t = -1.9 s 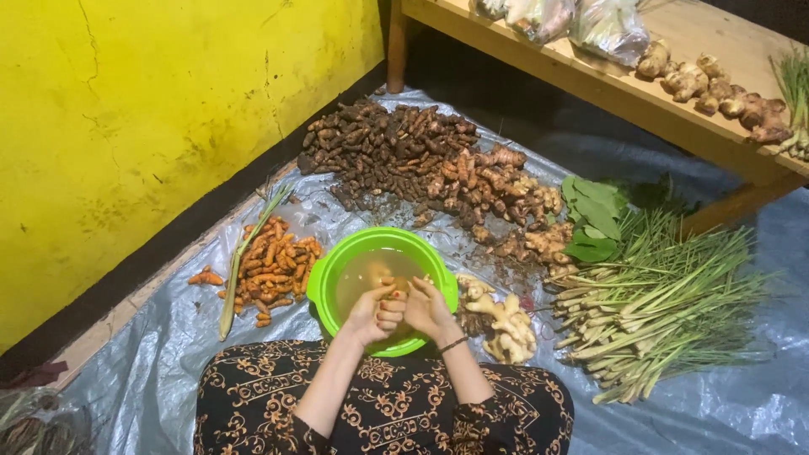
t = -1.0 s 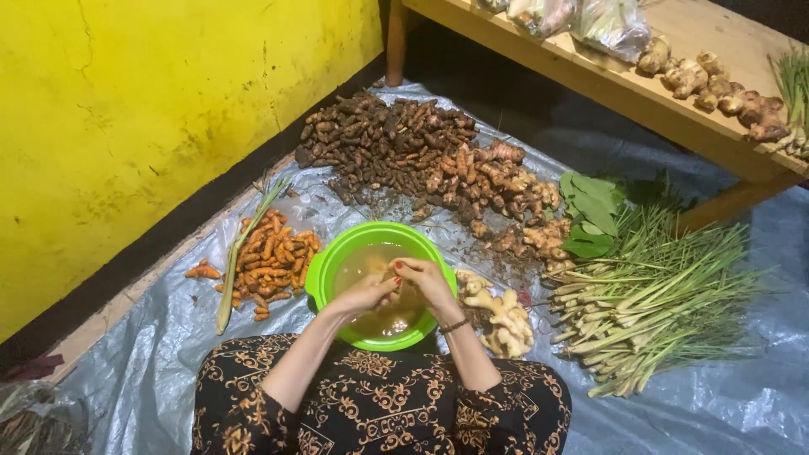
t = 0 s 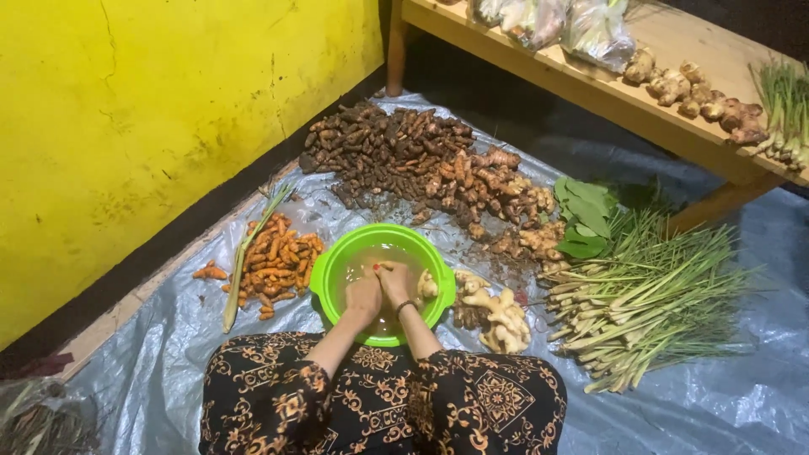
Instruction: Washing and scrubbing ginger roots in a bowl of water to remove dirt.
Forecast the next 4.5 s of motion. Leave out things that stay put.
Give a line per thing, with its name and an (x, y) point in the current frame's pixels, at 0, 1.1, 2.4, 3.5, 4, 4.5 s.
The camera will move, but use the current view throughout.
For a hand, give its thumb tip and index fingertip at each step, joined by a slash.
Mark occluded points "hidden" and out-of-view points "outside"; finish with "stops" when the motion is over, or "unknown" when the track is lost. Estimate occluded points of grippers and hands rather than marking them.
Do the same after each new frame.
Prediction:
mustard-brown cloth: (382, 293) (393, 269) (385, 274) (385, 290) (391, 283) (392, 288)
left hand: (372, 283)/(371, 279) (395, 270)/(401, 274) (367, 284)/(369, 269) (400, 314)/(395, 311) (386, 282)/(384, 288) (387, 274)/(387, 274)
right hand: (376, 265)/(374, 263) (400, 259)/(396, 252) (389, 267)/(392, 270) (387, 283)/(396, 288) (395, 295)/(409, 298) (384, 304)/(394, 303)

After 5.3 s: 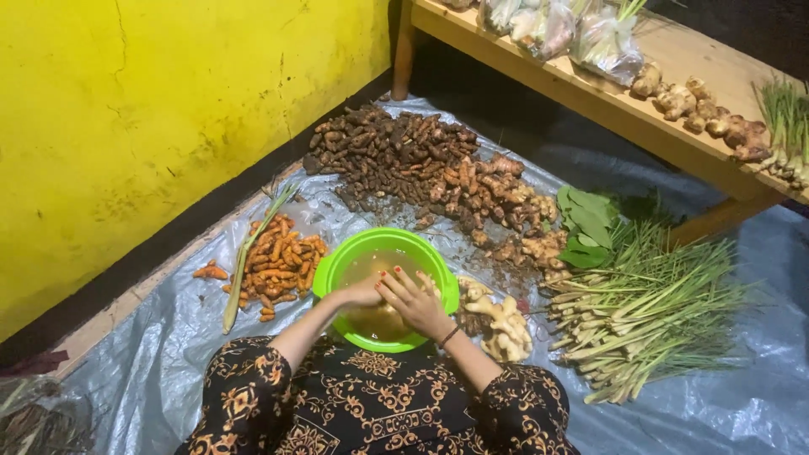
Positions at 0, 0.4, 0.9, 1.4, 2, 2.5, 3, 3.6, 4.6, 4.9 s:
mustard-brown cloth: (384, 296) (396, 302) (393, 288) (390, 284) (398, 271) (394, 273) (384, 258) (371, 285) (435, 280) (430, 283)
left hand: (397, 285)/(390, 295) (411, 313)/(400, 315) (390, 287)/(389, 294) (383, 277)/(380, 282) (388, 262)/(379, 267) (387, 262)/(379, 268) (376, 271)/(364, 269) (374, 296)/(368, 283) (388, 292)/(364, 269) (390, 270)/(373, 273)
right hand: (402, 294)/(375, 284) (393, 287)/(400, 287) (401, 281)/(403, 284) (391, 294)/(396, 302) (391, 290)/(392, 297) (389, 293)/(391, 296) (401, 263)/(400, 243) (382, 275)/(379, 270) (451, 269)/(447, 269) (445, 271)/(443, 271)

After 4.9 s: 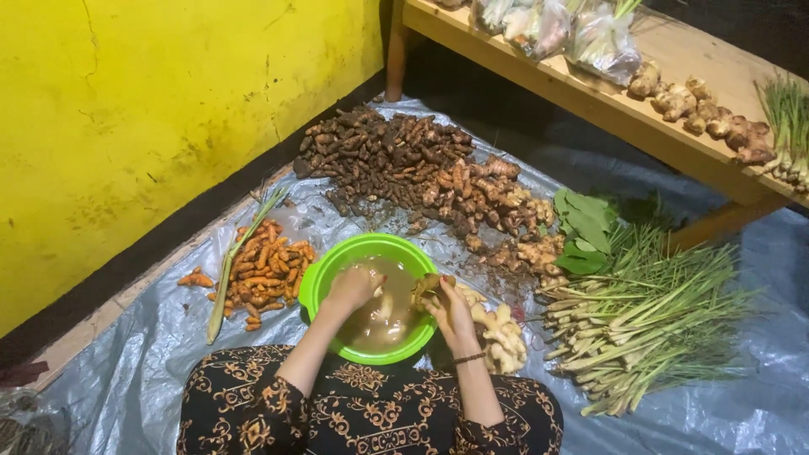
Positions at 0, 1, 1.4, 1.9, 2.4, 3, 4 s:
mustard-brown cloth: (427, 291) (410, 291) (398, 301) (377, 290) (383, 304) (389, 276) (365, 267)
left hand: (385, 277)/(369, 279) (393, 290)/(398, 291) (392, 307)/(389, 293) (345, 284)/(344, 276) (367, 265)/(370, 257) (403, 257)/(401, 263) (386, 225)/(391, 224)
right hand: (442, 278)/(441, 278) (421, 283)/(422, 276) (410, 292)/(417, 282) (409, 294)/(412, 280) (399, 296)/(395, 277) (397, 290)/(402, 251) (370, 328)/(367, 283)

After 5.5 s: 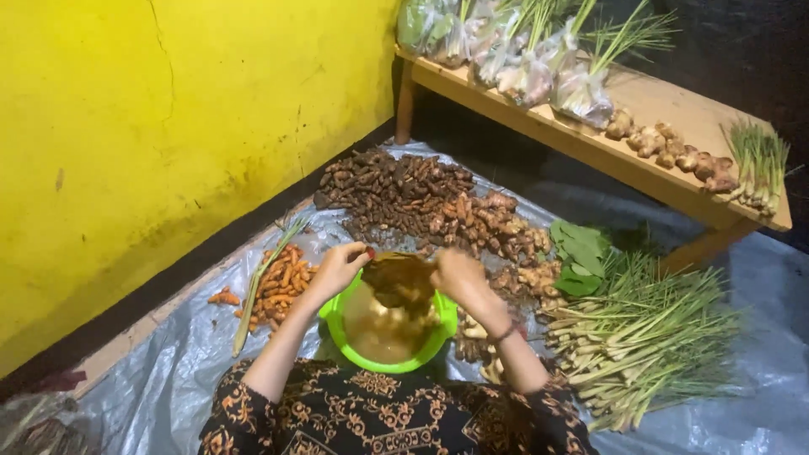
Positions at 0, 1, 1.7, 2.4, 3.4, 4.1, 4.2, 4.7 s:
mustard-brown cloth: (399, 281) (393, 312) (393, 294) (379, 269) (381, 294) (379, 285) (381, 291) (396, 299)
left hand: (372, 259)/(375, 258) (363, 249)/(361, 256) (403, 280)/(406, 281) (312, 223)/(310, 227) (318, 256)/(303, 247) (317, 284)/(315, 275) (314, 288)/(311, 289) (379, 275)/(376, 270)
right hand: (438, 280)/(442, 279) (453, 263)/(452, 261) (405, 251)/(404, 246) (438, 286)/(429, 269) (445, 288)/(453, 261) (461, 291)/(457, 282) (460, 291)/(456, 288) (421, 280)/(423, 282)

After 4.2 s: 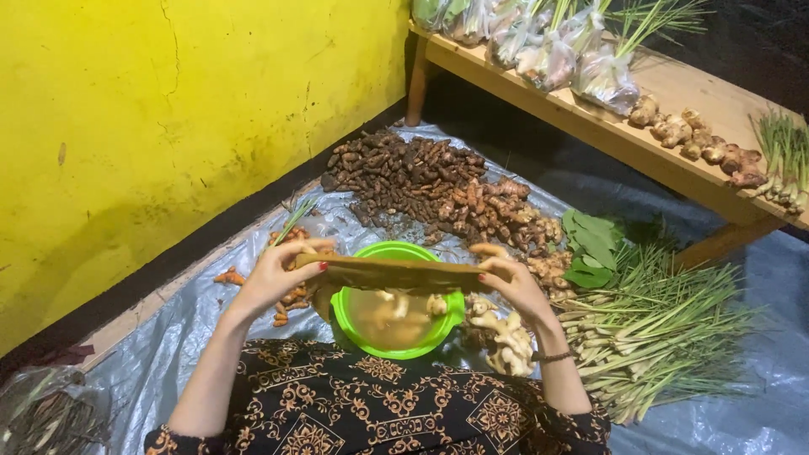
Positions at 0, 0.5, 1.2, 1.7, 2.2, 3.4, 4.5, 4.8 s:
mustard-brown cloth: (392, 274) (405, 283) (396, 286) (396, 283) (393, 301) (386, 297) (392, 304) (385, 308)
left hand: (324, 269)/(322, 271) (389, 259)/(386, 253) (385, 271)/(396, 262) (381, 269)/(381, 261) (380, 269)/(373, 270) (385, 276)/(382, 259) (388, 306)/(385, 289) (383, 312)/(382, 304)
right hand: (472, 278)/(467, 274) (431, 265)/(431, 267) (407, 294)/(411, 263) (401, 276)/(410, 264) (424, 269)/(425, 259) (375, 323)/(375, 312) (389, 309)/(390, 306) (392, 316)/(386, 307)

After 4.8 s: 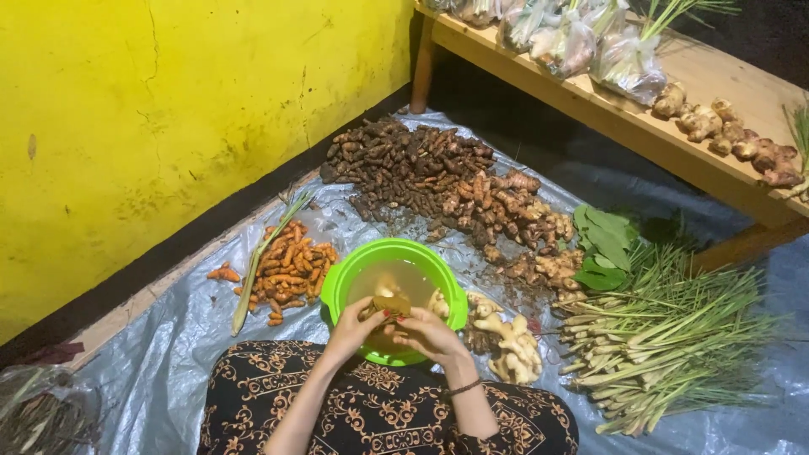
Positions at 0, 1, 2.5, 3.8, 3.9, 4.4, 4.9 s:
mustard-brown cloth: (391, 310) (389, 314) (398, 307) (450, 300) (450, 299) (447, 299) (442, 300)
left hand: (389, 315)/(388, 305) (384, 307)/(387, 294) (387, 304)/(380, 297) (413, 317)/(401, 277) (417, 319)/(406, 277) (391, 277)/(390, 277) (385, 291)/(378, 283)
right hand: (398, 318)/(392, 308) (399, 304)/(396, 286) (418, 321)/(400, 315) (449, 293)/(449, 288) (450, 293)/(450, 288) (448, 294)/(446, 291) (443, 294)/(447, 289)

